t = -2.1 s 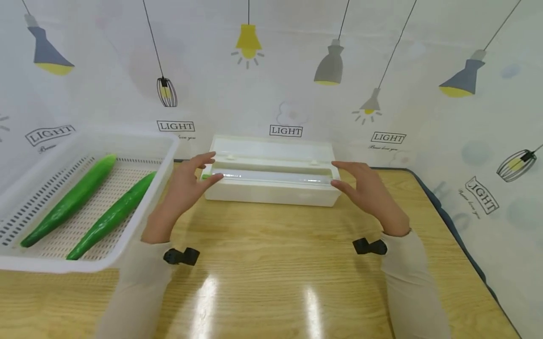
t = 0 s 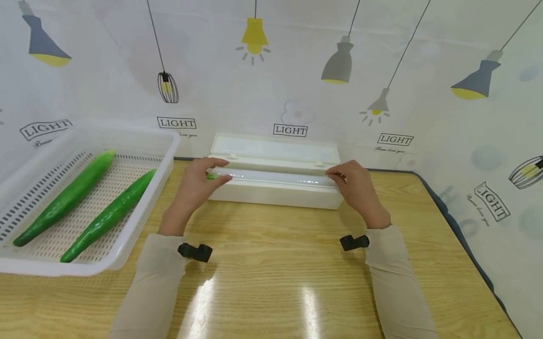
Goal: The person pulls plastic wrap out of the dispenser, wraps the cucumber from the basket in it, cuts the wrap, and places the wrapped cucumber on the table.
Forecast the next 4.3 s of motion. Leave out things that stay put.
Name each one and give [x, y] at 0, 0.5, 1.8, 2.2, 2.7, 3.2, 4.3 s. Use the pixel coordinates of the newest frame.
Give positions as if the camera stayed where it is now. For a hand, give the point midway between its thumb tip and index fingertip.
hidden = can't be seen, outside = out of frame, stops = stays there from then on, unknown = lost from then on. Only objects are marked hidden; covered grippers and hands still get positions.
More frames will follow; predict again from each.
left hand: [233, 171] [233, 168] [244, 174] [246, 173] [253, 174] [247, 170] [243, 162]
right hand: [326, 175] [327, 168] [329, 161] [329, 161] [330, 160] [330, 160] [334, 161]

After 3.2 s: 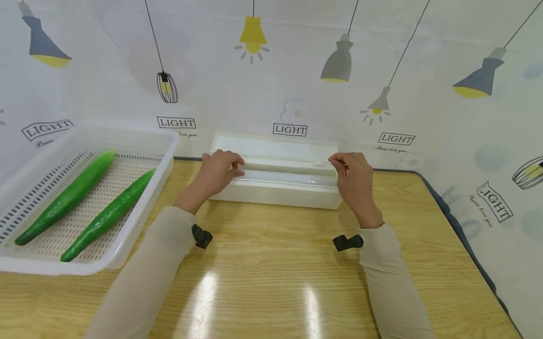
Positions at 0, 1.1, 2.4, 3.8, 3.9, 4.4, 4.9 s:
clear plastic wrap: [278, 174] [281, 169] [278, 164] [284, 153] [284, 151] [285, 144] [286, 142]
left hand: [246, 170] [242, 162] [222, 146] [222, 121] [221, 120] [218, 109] [214, 102]
right hand: [329, 160] [333, 161] [342, 153] [362, 133] [363, 131] [372, 120] [381, 113]

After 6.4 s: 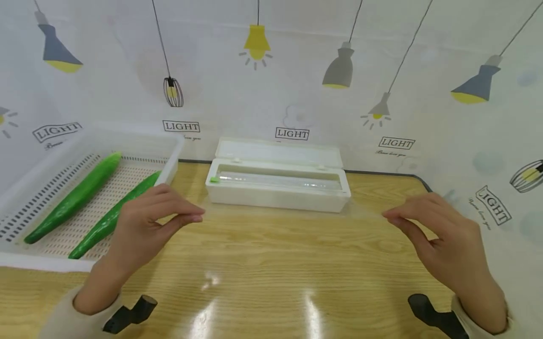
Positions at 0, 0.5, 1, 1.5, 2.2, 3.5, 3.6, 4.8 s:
clear plastic wrap: [286, 201] [287, 213] [284, 219] [278, 229] [277, 235] stops
left hand: [204, 213] [217, 242] [218, 253] [209, 262] [213, 273] [214, 275] [216, 273] [216, 268]
right hand: [386, 216] [380, 225] [372, 246] [348, 276] [339, 286] [336, 280] stops

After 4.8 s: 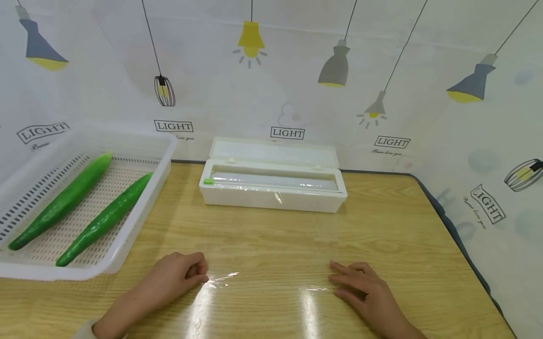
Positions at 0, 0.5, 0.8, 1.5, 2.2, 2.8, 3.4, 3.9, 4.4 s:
left hand: [210, 271] [211, 272] [213, 265] [150, 194] [127, 156] [142, 171] [150, 187] [148, 191] [146, 191]

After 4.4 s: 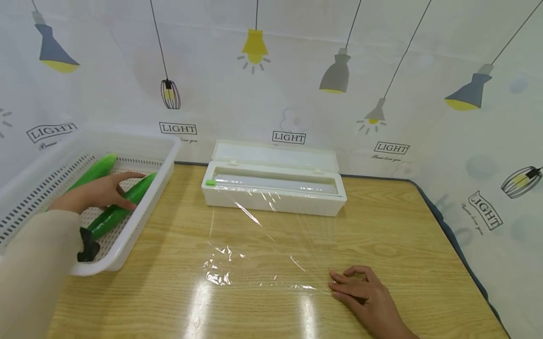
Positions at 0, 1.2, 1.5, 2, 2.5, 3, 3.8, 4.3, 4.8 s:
green cucumber: [113, 216] [101, 191] [104, 180] [126, 169] [150, 176] [187, 183] [235, 204] [262, 228] [273, 244]
left hand: [149, 192] [136, 172] [139, 161] [160, 155] [185, 163] [213, 175] [254, 204] [281, 226] [292, 243]

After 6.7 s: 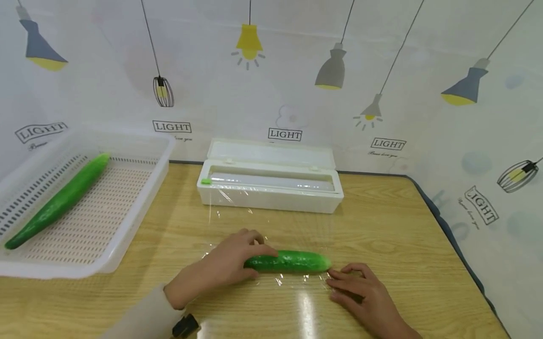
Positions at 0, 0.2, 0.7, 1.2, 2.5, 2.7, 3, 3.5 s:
left hand: [270, 261] [245, 267] [217, 277] [213, 274] [213, 255] [213, 250] [215, 247] [215, 244]
right hand: [327, 282] [327, 280] [330, 286] [332, 283] [334, 261] [334, 258] [335, 254] [331, 248]

